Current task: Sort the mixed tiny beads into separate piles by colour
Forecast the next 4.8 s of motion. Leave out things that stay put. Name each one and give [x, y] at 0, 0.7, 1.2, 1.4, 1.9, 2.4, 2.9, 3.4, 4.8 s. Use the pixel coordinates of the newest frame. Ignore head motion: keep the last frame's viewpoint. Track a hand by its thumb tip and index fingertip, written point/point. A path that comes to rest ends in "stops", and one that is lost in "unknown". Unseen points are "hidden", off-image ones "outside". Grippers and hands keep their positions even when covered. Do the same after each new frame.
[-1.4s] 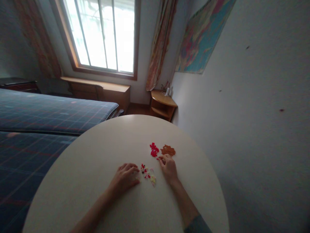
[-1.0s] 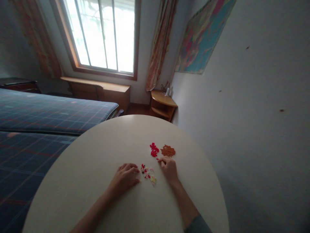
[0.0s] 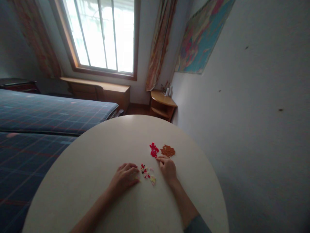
small red bead: [149, 177] [149, 177] [149, 177] [149, 177] [148, 176] [154, 164] [158, 159] stops
right hand: [161, 161]/[155, 159] [160, 161]/[154, 158] [154, 169]/[151, 170] [151, 175]/[150, 174] [149, 176]/[148, 174] [154, 164]/[155, 164] [159, 159]/[158, 160] [159, 160]/[157, 161] [160, 161]/[154, 159]

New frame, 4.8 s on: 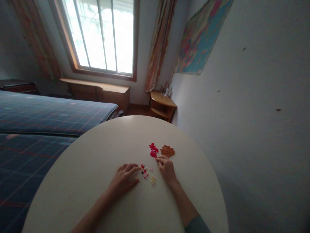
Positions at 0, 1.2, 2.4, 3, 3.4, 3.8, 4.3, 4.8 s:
small red bead: hidden [146, 175] [159, 159] [159, 160] [158, 158] [157, 157] [156, 157] hidden
left hand: [135, 178]/[141, 169] [136, 180]/[144, 175] [135, 179]/[141, 169] [136, 178]/[141, 170] [136, 178]/[141, 170] [136, 178]/[141, 170] [136, 179]/[142, 171] [138, 181]/[145, 179]
right hand: [159, 161]/[154, 160] [147, 176]/[146, 174] [160, 158]/[159, 158] [162, 161]/[158, 162] [161, 160]/[156, 159] [161, 160]/[155, 158] [161, 160]/[155, 157] [164, 160]/[157, 156]

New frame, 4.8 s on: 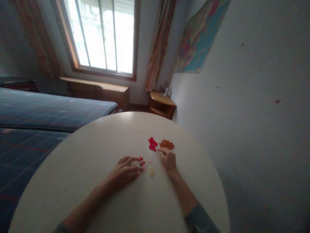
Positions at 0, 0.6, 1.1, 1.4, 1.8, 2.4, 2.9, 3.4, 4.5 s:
small red bead: [144, 169] [138, 170] [136, 168] [134, 164] [135, 165] [152, 152] [158, 152] [160, 154] [156, 151]
left hand: [137, 173]/[143, 171] [136, 171]/[136, 174] [134, 167]/[135, 170] [133, 164]/[133, 164] [135, 166]/[132, 164] [133, 163]/[133, 158] [135, 169]/[136, 159] stops
right hand: [163, 154]/[156, 150] [162, 153]/[156, 150] [162, 153]/[156, 150] [145, 161]/[140, 160] [137, 166]/[136, 167] [153, 152]/[151, 153] [159, 153]/[158, 153] [163, 153]/[158, 155] [161, 154]/[156, 150]

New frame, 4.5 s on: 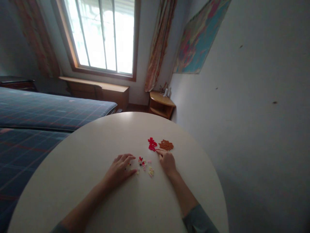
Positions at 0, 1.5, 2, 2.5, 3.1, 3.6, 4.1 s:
small red bead: [143, 164] [143, 164] [144, 165] [151, 154] [157, 153] [157, 155] [156, 151]
left hand: [134, 169]/[135, 160] [134, 174]/[140, 163] stops
right hand: [160, 155]/[155, 150] [146, 164]/[141, 164] [145, 166]/[144, 166] [153, 153]/[152, 154] [158, 153]/[158, 154] [161, 154]/[157, 155] [160, 154]/[155, 151]

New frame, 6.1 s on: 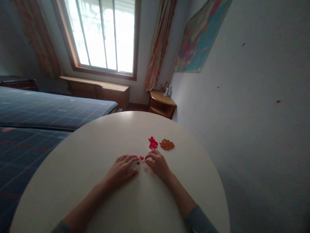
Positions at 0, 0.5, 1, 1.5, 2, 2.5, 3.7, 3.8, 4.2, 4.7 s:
small red bead: [145, 161] [156, 151] [158, 153] [158, 151] [156, 150] hidden hidden hidden hidden hidden
small red bead: [142, 159] [142, 159] [142, 159] [142, 159] [142, 159] [142, 159] [143, 160] [144, 159] [151, 154] [154, 157]
right hand: [146, 161]/[145, 160] [158, 153]/[155, 152] [162, 152]/[158, 153] [161, 153]/[156, 151] [161, 153]/[155, 150] [161, 153]/[155, 151] [146, 161]/[144, 162] [146, 159]/[145, 160] [153, 153]/[151, 154] [159, 151]/[157, 153]

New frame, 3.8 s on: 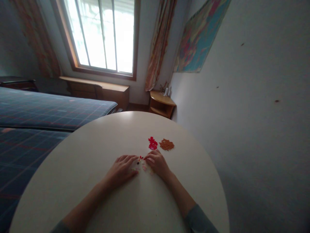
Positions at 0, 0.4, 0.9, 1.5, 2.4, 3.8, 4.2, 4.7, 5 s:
small red bead: [144, 159] [150, 154] [154, 157] [153, 156] [156, 152] hidden hidden hidden hidden
small red bead: [142, 157] [142, 157] [142, 157] [142, 157] [142, 157] [142, 157] [142, 157] [144, 159] [152, 152]
right hand: [146, 159]/[144, 160] [152, 153]/[150, 154] [158, 151]/[157, 153] [158, 156]/[153, 158] [160, 152]/[155, 153] [146, 161]/[145, 163] [146, 162]/[143, 163] [146, 161]/[144, 162] [154, 153]/[152, 152]

